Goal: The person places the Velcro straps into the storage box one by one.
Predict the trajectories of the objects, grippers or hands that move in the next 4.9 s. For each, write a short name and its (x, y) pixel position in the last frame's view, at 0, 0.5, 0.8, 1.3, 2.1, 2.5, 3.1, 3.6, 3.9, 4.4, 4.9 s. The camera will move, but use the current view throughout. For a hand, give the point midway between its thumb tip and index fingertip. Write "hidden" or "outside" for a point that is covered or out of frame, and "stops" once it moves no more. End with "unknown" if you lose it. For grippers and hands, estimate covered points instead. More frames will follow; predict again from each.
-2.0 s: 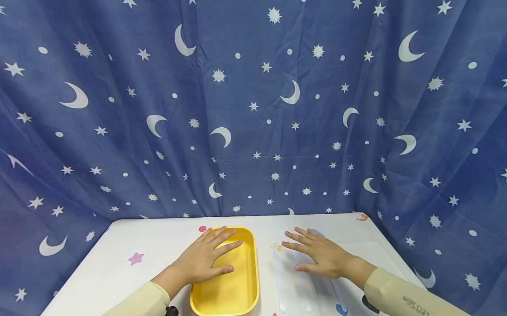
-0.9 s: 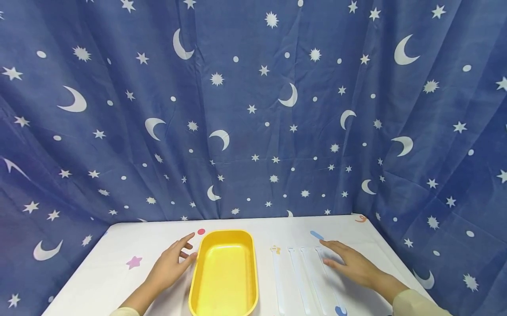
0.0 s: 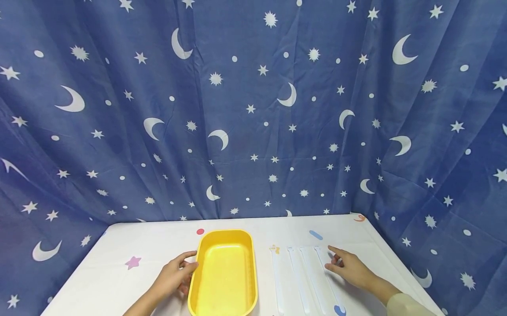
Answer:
white Velcro strap: (329, 281) (329, 281) (329, 281) (329, 281) (329, 281) (328, 280) (326, 280) (323, 280) (317, 279) (315, 280) (311, 279)
right hand: (325, 256) (322, 263) (322, 263) (322, 265) (324, 266) (324, 265) (323, 265) (318, 262) (313, 263) (310, 261) (306, 260)

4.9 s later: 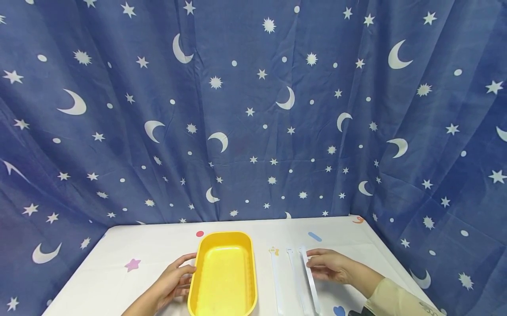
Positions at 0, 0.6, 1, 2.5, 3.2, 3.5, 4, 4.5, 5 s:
white Velcro strap: (311, 280) (303, 280) (297, 278) (264, 274) (248, 276) (241, 275) (230, 274) (216, 279) (210, 282)
right hand: (305, 261) (297, 260) (291, 258) (259, 253) (244, 257) (239, 256) (228, 256) (216, 260) (211, 263)

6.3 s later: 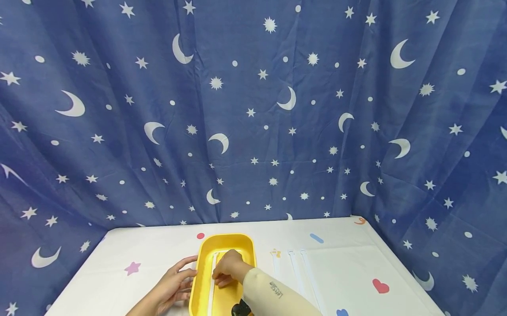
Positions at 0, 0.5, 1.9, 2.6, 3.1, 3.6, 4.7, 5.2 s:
right hand: (214, 276) (215, 268) (302, 253) (310, 269) stops

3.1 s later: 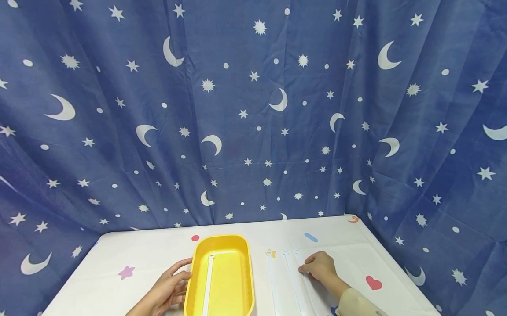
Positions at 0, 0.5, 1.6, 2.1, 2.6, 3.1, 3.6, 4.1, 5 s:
white Velcro strap: (307, 283) (307, 283) (307, 282) (307, 281) (306, 279) (302, 278) (297, 275) (290, 274) (273, 274)
right hand: (303, 268) (303, 269) (304, 268) (303, 267) (302, 262) (298, 261) (292, 258) (286, 258) (268, 253)

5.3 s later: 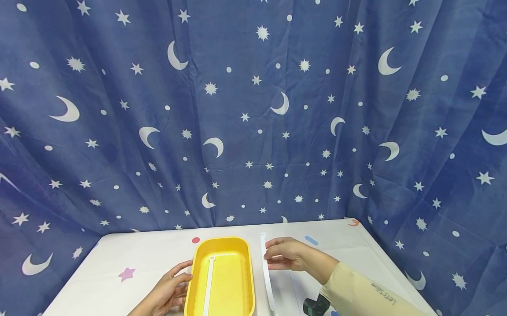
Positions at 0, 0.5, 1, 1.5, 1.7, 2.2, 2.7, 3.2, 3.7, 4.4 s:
white Velcro strap: (267, 274) (256, 275) (251, 278) (239, 280) (235, 281) (226, 283) (220, 284) (215, 286) stops
right hand: (263, 254) (254, 257) (249, 260) (237, 264) (233, 266) (226, 268) (220, 270) (216, 274) (218, 275) (219, 278)

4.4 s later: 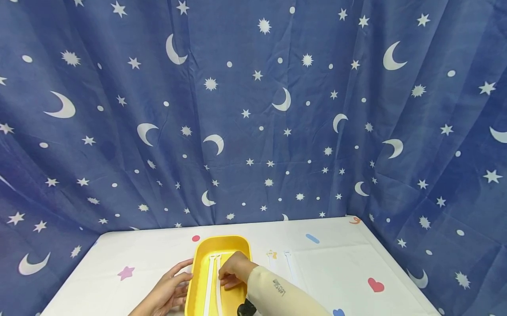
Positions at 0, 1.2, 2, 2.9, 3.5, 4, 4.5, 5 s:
white Velcro strap: (295, 281) (295, 281) (295, 281) (295, 281) (295, 281) (295, 281) (316, 290) (318, 288)
right hand: (220, 278) (251, 234) (295, 247) (295, 271) stops

